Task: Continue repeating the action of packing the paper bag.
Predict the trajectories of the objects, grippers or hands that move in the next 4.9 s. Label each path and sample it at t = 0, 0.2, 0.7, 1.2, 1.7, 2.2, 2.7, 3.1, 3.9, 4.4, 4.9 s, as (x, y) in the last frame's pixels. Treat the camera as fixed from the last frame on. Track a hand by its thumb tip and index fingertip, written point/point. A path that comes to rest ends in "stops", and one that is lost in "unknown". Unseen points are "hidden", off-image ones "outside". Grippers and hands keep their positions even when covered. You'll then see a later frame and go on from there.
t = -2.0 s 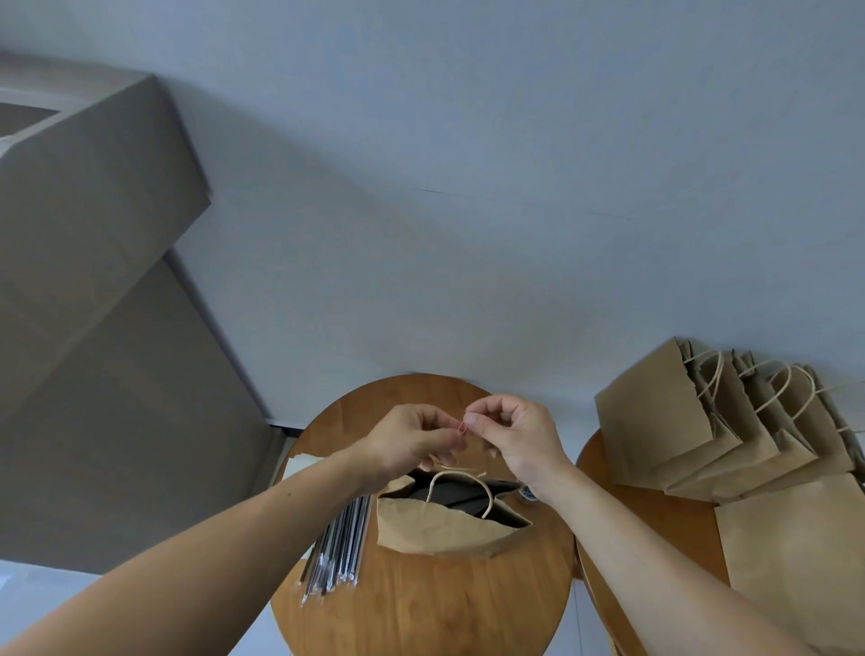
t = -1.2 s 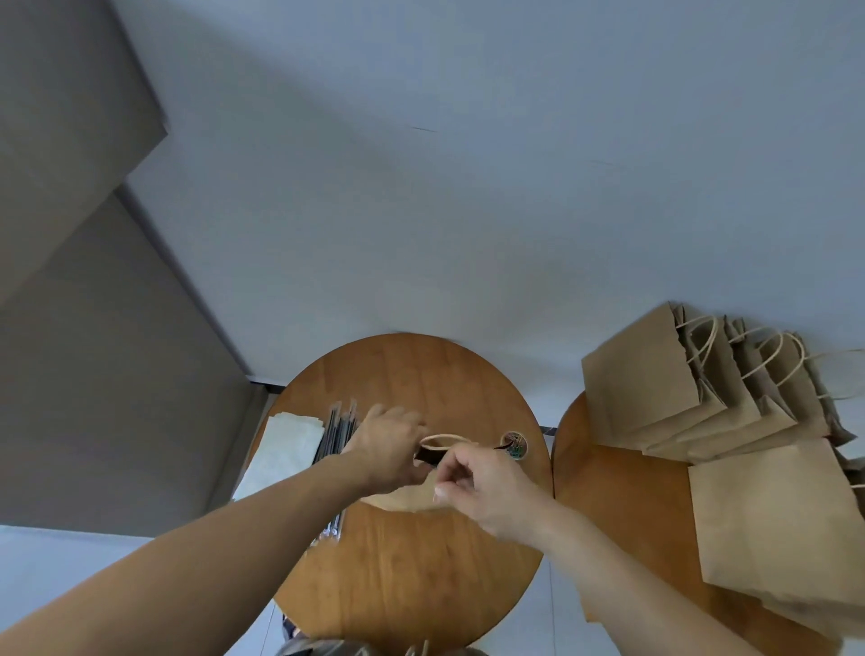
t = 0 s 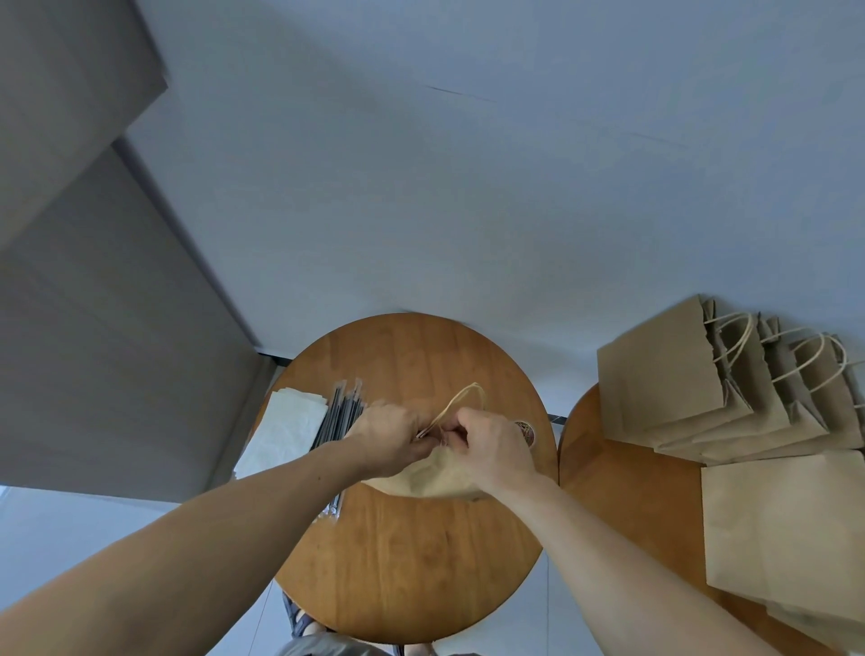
brown paper bag with handles: (430, 471) (429, 473) (430, 478) (443, 478) (446, 467) outside hidden hidden hidden hidden hidden
red paper clip: (441, 436) (444, 445) (446, 450) (441, 452) (429, 408) outside hidden hidden hidden hidden hidden
left hand: (435, 432)/(431, 438) (437, 429)/(439, 431) (435, 442)/(433, 445) (397, 444)/(397, 444) (379, 421)/(373, 424) outside unknown
right hand: (447, 429)/(443, 429) (445, 435)/(446, 431) (452, 445)/(451, 440) (474, 504)/(481, 439) (499, 409)/(499, 407) (281, 227)/(284, 245) unknown

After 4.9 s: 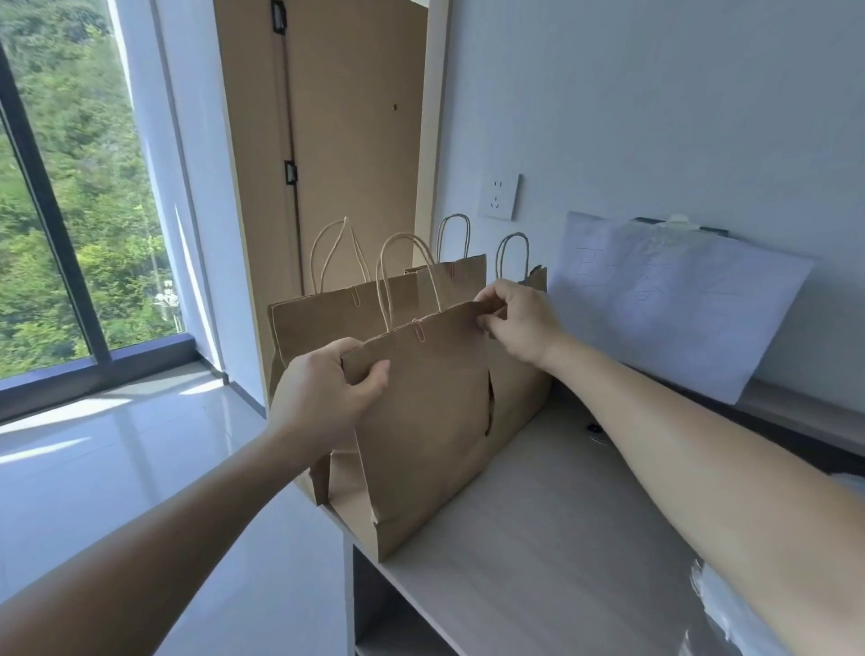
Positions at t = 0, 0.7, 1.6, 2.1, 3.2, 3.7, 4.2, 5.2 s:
brown paper bag with handles: (419, 426) (387, 400) stops
left hand: (383, 361)/(373, 378) (585, 423)/(557, 361) outside unknown
right hand: (481, 323)/(473, 312) (693, 428)/(702, 371) unknown

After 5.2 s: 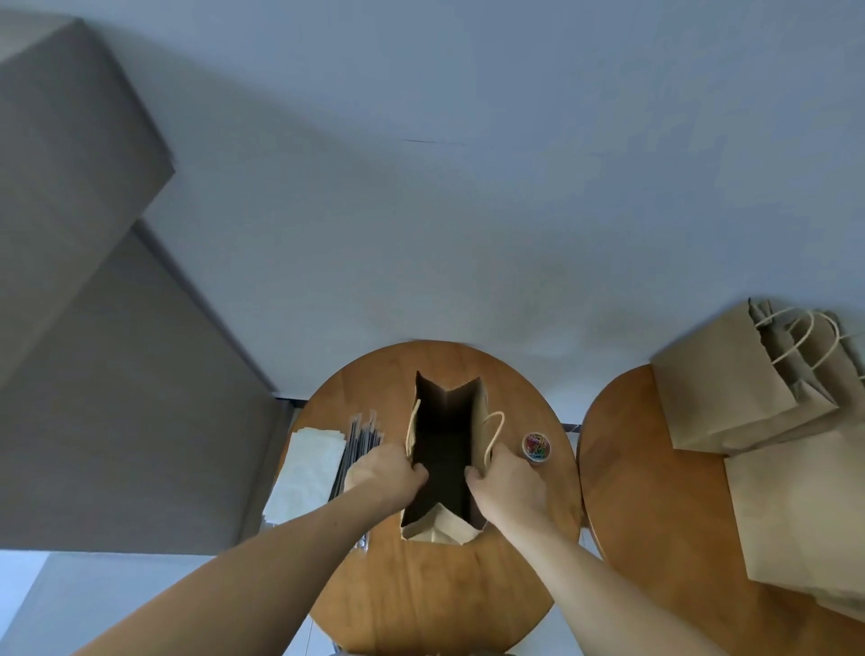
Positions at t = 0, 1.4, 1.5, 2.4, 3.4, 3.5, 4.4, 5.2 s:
brown paper bag with handles: (446, 463) (453, 489) stops
clear lidded plastic cup: hidden hidden outside outside outside outside (473, 336) (456, 372)
left hand: (418, 462)/(408, 470) (399, 333)/(372, 296) (362, 301)/(329, 263) outside outside outside (431, 430)/(428, 352) (422, 466)/(420, 483)
right hand: (468, 461)/(482, 463) (456, 363)/(470, 316) (425, 333)/(437, 281) outside outside outside (458, 357)/(461, 274) (438, 398)/(462, 322)

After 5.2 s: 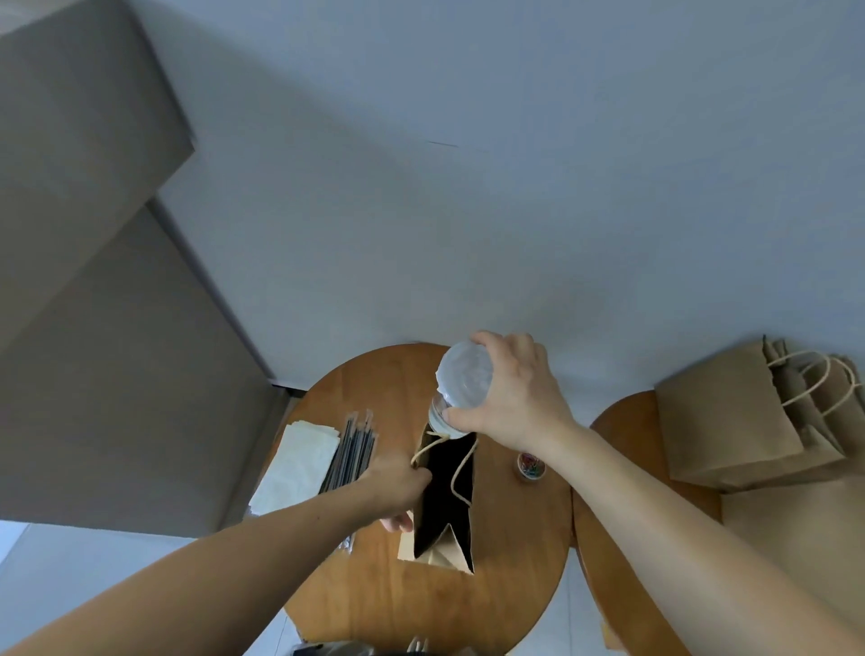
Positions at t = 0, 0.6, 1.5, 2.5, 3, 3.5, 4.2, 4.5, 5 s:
clear lidded plastic cup: (461, 385) (472, 459) hidden (440, 499) stops
left hand: (416, 475)/(412, 492) (401, 461)/(401, 482) (394, 477)/(395, 490) (378, 380)/(372, 360) (264, 435)/(255, 438) (268, 455)/(264, 454) (294, 455)/(298, 463) (284, 463)/(291, 462) (286, 462)/(291, 461)
right hand: (441, 411)/(472, 335) (465, 502)/(455, 416) (417, 518)/(421, 469) (399, 367)/(412, 365) (297, 450)/(309, 467) (314, 478)/(319, 494) (309, 475)/(315, 473) (352, 490)/(367, 497) (362, 506)/(356, 513)

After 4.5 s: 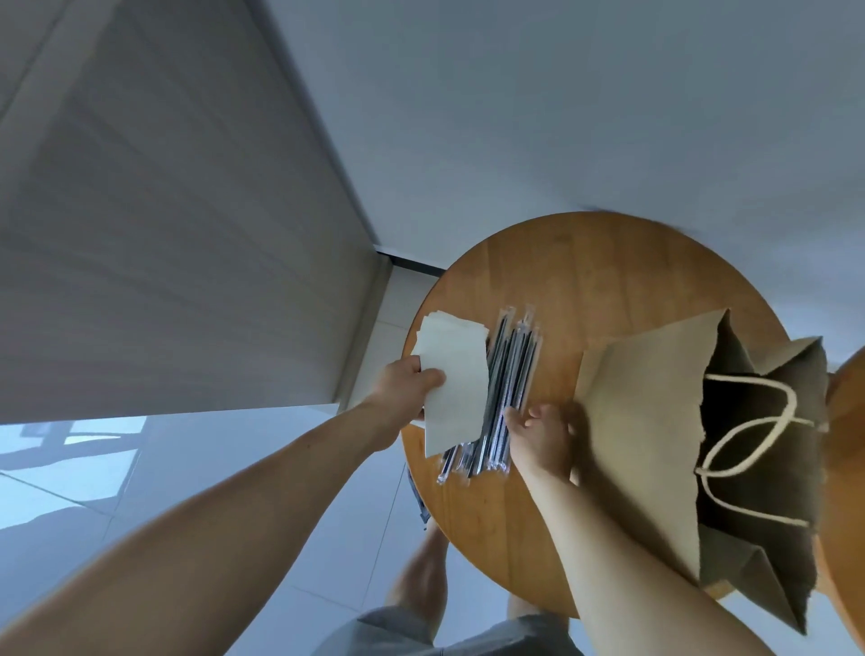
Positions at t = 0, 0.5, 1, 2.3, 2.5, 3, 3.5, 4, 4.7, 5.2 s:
brown paper bag with handles: (696, 453) (696, 453) (696, 453) (696, 453) (695, 466) (678, 469) (689, 473) (694, 475) (702, 473) (679, 479)
white paper napkin: (454, 388) (459, 389) (497, 372) outside outside (847, 354) (785, 373) (777, 451) outside (857, 356)
wrapped black straw: (522, 392) (520, 401) (518, 382) outside outside (838, 384) (794, 410) (755, 433) outside outside
left hand: (439, 375)/(443, 370) (443, 375)/(446, 371) (481, 354)/(486, 340) (660, 501)/(647, 484) (738, 543)/(686, 553) (756, 535)/(658, 460) (677, 453)/(663, 482) (657, 460)/(650, 476) (693, 479)/(677, 476) (701, 474)/(703, 512)
right hand: (511, 405)/(526, 413) (519, 423)/(513, 430) (512, 410)/(519, 413) outside outside (814, 384)/(823, 372) (782, 439)/(774, 414) (754, 429)/(748, 418) outside (824, 362)/(825, 363)

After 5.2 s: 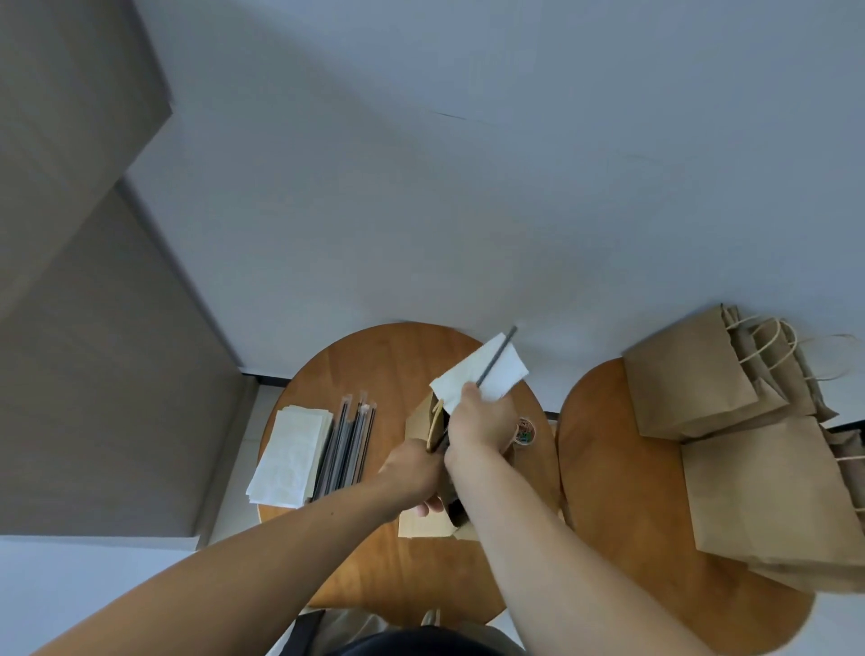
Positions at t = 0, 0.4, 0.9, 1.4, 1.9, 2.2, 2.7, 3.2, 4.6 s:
brown paper bag with handles: (449, 480) (464, 466) (458, 456) (449, 459) (459, 465) (450, 460) (464, 473) (464, 476) (473, 459)
white paper napkin: (478, 376) (464, 446) (440, 472) (433, 483) (463, 469) hidden hidden hidden hidden
wrapped black straw: (480, 381) (464, 442) (437, 469) (447, 476) (459, 483) hidden hidden hidden hidden
left hand: (435, 459)/(444, 485) (422, 450)/(423, 461) (402, 447)/(405, 476) (413, 457)/(411, 475) (452, 470)/(443, 439) (482, 510)/(474, 484) (441, 461)/(436, 472) (424, 457)/(413, 460) (457, 430)/(459, 436)
right hand: (473, 383)/(477, 384) (460, 451)/(466, 440) (429, 470)/(438, 464) (435, 438)/(436, 424) (493, 410)/(498, 427) (473, 454)/(455, 464) (513, 443)/(491, 399) (501, 447)/(509, 452) (530, 402)/(527, 430)

